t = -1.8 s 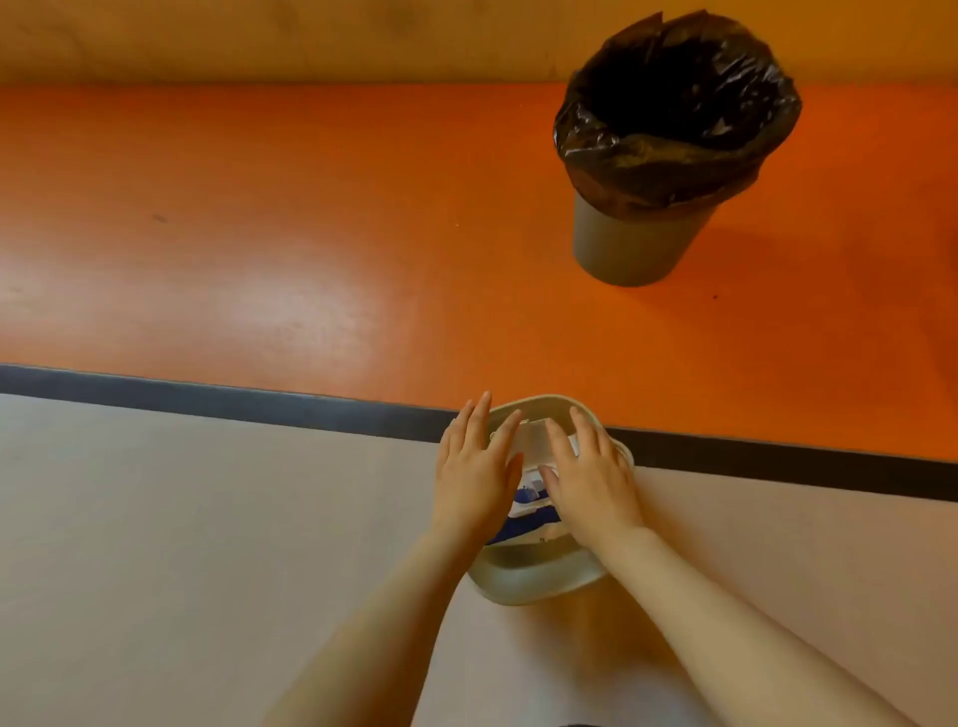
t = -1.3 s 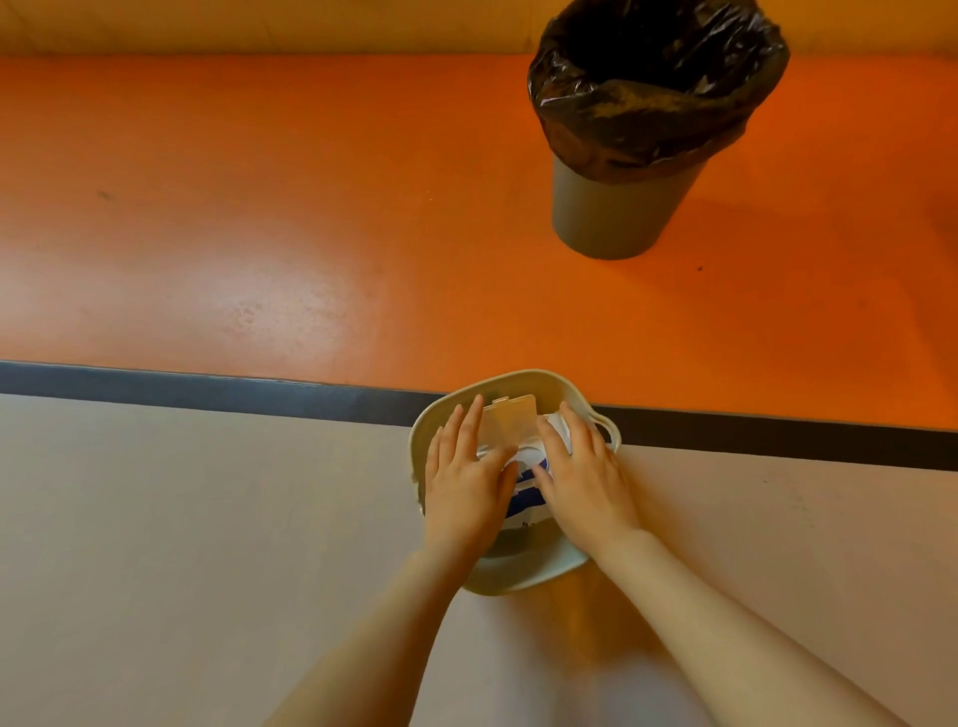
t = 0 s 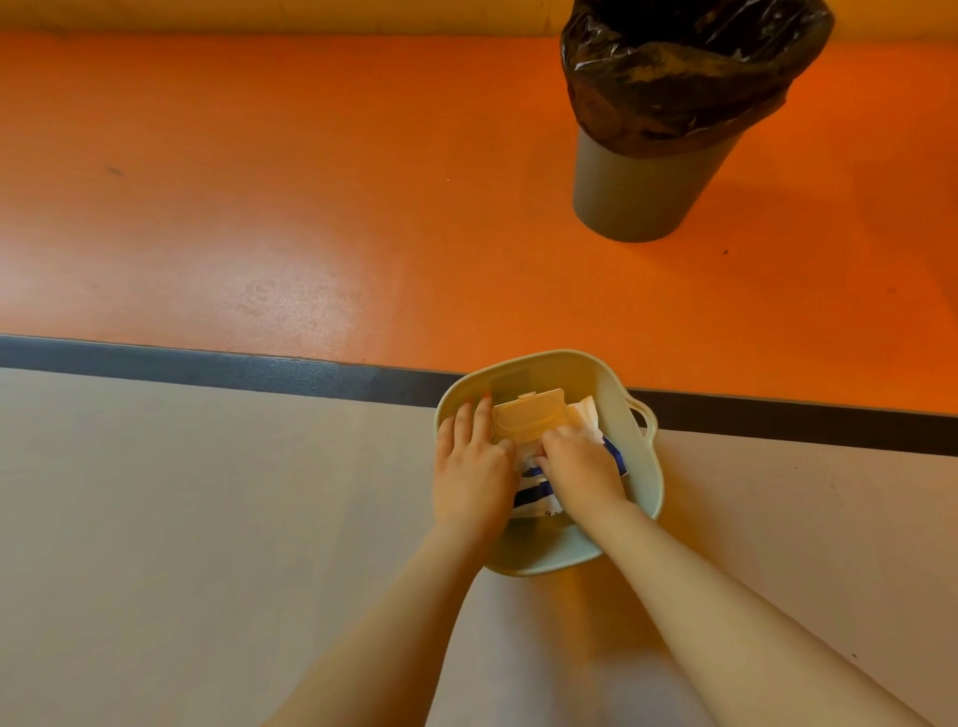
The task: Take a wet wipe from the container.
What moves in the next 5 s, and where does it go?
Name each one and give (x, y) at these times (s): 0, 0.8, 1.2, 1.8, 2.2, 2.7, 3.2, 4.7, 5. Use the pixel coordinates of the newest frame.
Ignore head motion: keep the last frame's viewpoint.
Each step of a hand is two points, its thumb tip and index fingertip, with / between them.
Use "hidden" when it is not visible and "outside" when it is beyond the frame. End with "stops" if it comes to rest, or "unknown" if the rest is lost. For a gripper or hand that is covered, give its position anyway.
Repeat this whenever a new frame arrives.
white wet wipe: hidden hidden hidden (545, 445) (547, 433) (576, 397) (590, 387) hidden hidden
blue and white wet wipe pack: (534, 469) (538, 470) (538, 467) (540, 466) (541, 461) (558, 459) (556, 447) stops
left hand: (516, 471)/(503, 475) (510, 475)/(501, 476) (509, 477)/(501, 477) (513, 477)/(506, 471) (518, 465)/(511, 461) (518, 399)/(512, 389) (511, 413)/(509, 389) unknown
right hand: (540, 447)/(542, 454) (541, 452)/(542, 456) (549, 437)/(547, 445) (541, 444)/(541, 438) (561, 409)/(561, 421) (548, 381)/(564, 370) (571, 365)/(583, 333) unknown

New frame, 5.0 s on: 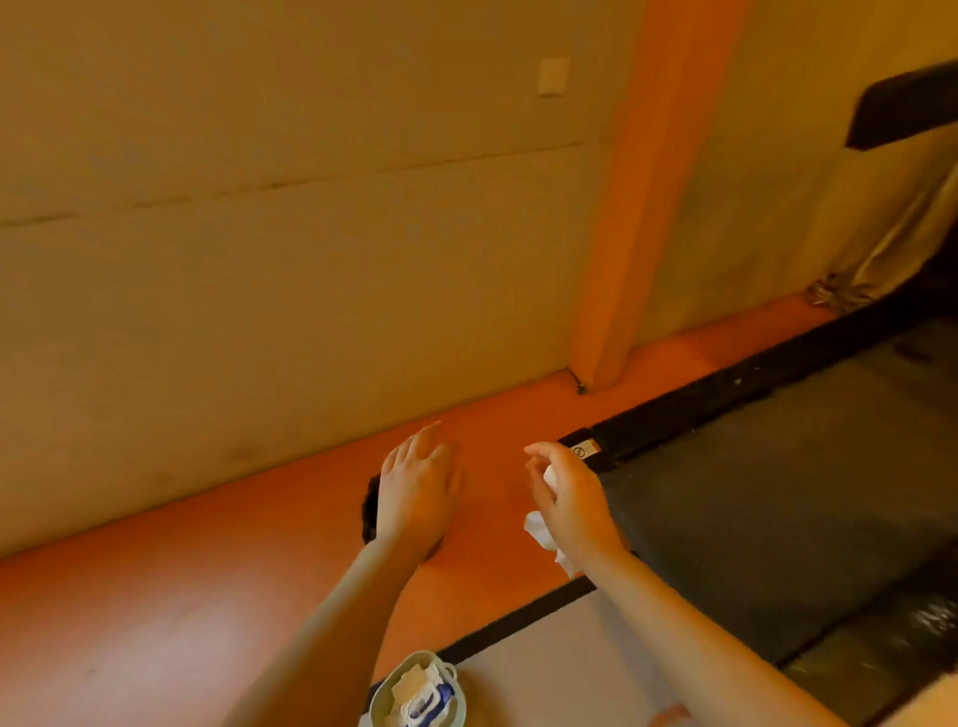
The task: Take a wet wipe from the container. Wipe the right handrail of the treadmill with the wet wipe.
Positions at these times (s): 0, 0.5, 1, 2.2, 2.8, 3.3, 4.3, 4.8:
white wet wipe: (545, 525) outside outside outside outside outside outside outside
left hand: (453, 458)/(453, 447) outside outside outside outside outside outside outside
right hand: (529, 470)/(523, 449) outside outside outside outside outside outside outside

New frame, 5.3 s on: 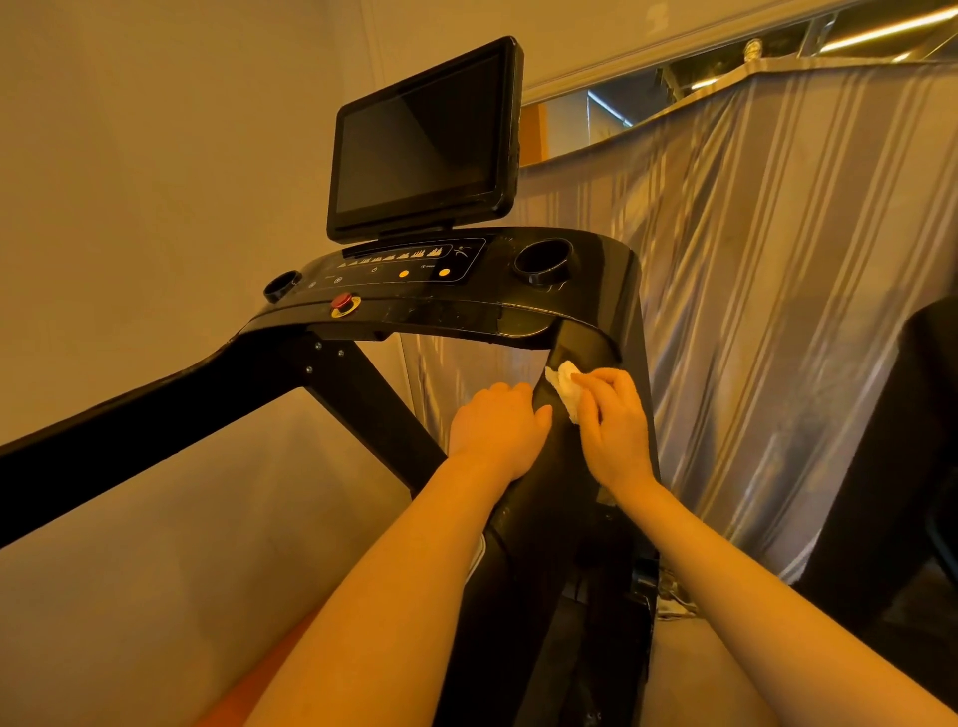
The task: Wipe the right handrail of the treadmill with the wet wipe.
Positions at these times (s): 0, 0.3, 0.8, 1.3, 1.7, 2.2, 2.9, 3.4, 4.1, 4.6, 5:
white wet wipe: (566, 387) (568, 387) (562, 366) (567, 384) (561, 358) (560, 355) (569, 379) (566, 362) (590, 381) (588, 375) (582, 360)
left hand: (547, 400)/(530, 397) (547, 400)/(530, 397) (549, 398)/(533, 398) (560, 407)/(548, 394) (564, 423)/(553, 400) (562, 432)/(565, 404) (563, 430)/(567, 405) (564, 430)/(568, 405) (567, 434)/(570, 403) (568, 432)/(567, 387) (570, 428)/(568, 386)
right hand: (583, 388)/(577, 378) (572, 396)/(573, 366) (568, 369)/(566, 337) (565, 397)/(575, 357) (559, 366)/(565, 332) (561, 363)/(568, 329) (565, 380)/(573, 346) (563, 370)/(578, 338) (588, 382)/(609, 359) (583, 377)/(611, 352) (576, 367)/(605, 340)

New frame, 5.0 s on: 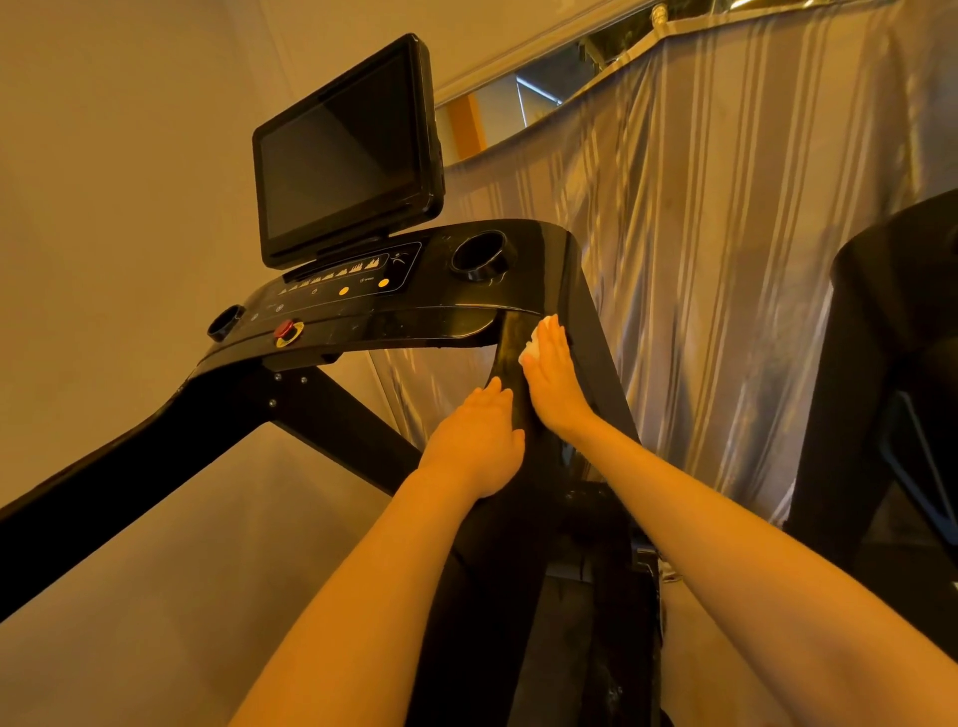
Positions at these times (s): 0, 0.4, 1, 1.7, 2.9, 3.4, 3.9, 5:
white wet wipe: (531, 349) (543, 371) (551, 386) (555, 386) (564, 374) (568, 366) (569, 367) (573, 419)
right hand: (526, 357)/(551, 325) (537, 374)/(561, 350) (541, 393)/(565, 372) (544, 383)/(568, 371) (553, 381)/(570, 367) (553, 372)/(570, 362) (553, 378)/(574, 364) (553, 431)/(575, 414)

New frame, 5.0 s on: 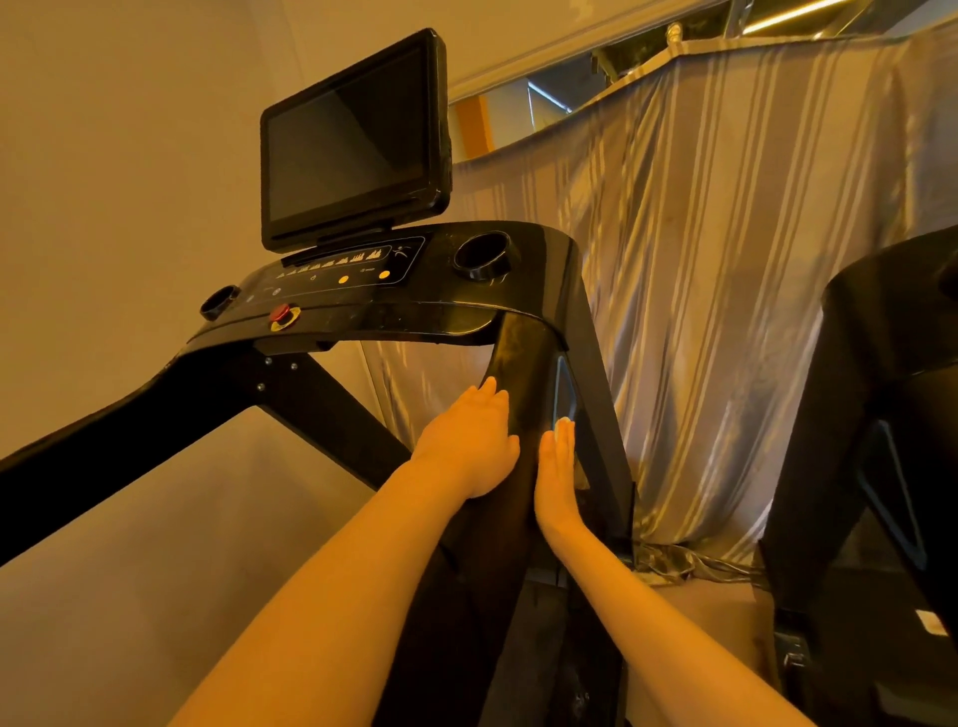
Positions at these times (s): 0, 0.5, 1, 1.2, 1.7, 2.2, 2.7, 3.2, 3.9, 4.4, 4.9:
white wet wipe: (563, 424) (547, 425) (543, 421) (534, 410) (500, 400) (484, 396) (472, 421) (483, 450) (518, 449) (526, 447) (530, 462)
left hand: (517, 430)/(509, 380) (498, 468)/(473, 408) (489, 489)/(471, 418) (490, 492)/(475, 421) (491, 494)/(475, 424) (465, 556)/(460, 470) stops
right hand: (543, 435)/(565, 419) (526, 441)/(554, 418) (523, 442)/(548, 416) (519, 435)/(544, 403) (503, 428)/(504, 383) (492, 411)/(487, 377) (481, 449)/(474, 404) (482, 482)/(489, 429) (506, 470)/(529, 429) (511, 462)/(538, 429) (511, 480)/(539, 451)

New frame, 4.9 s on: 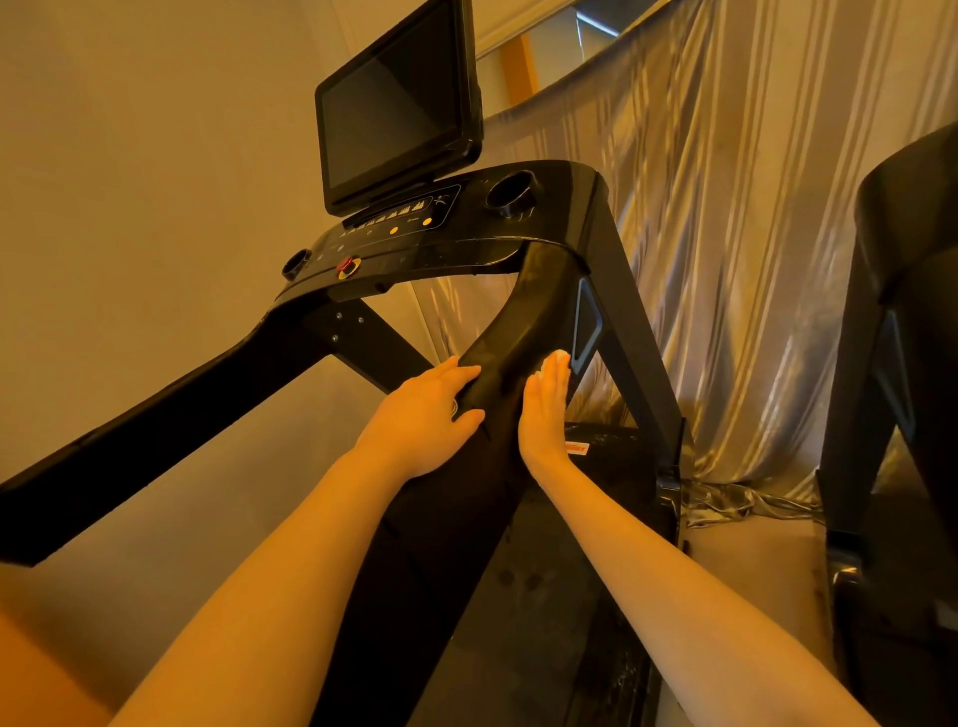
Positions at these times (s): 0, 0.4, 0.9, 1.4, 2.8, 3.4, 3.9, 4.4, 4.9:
white wet wipe: (549, 361) (555, 377) (524, 333) (441, 364) (466, 373) (462, 389) (462, 403) (498, 396) (512, 414)
left hand: (485, 407)/(482, 355) (485, 406)/(483, 356) (485, 408)/(480, 356) (442, 462)/(441, 402) (437, 460)/(435, 403) (435, 465)/(435, 405) (416, 482)/(425, 422) stops
right hand: (532, 375)/(558, 354) (536, 387)/(562, 367) (509, 358)/(530, 325) (454, 378)/(438, 359) (471, 405)/(478, 363) (457, 434)/(468, 386) (444, 439)/(473, 390) (475, 427)/(506, 389) (489, 441)/(522, 406)

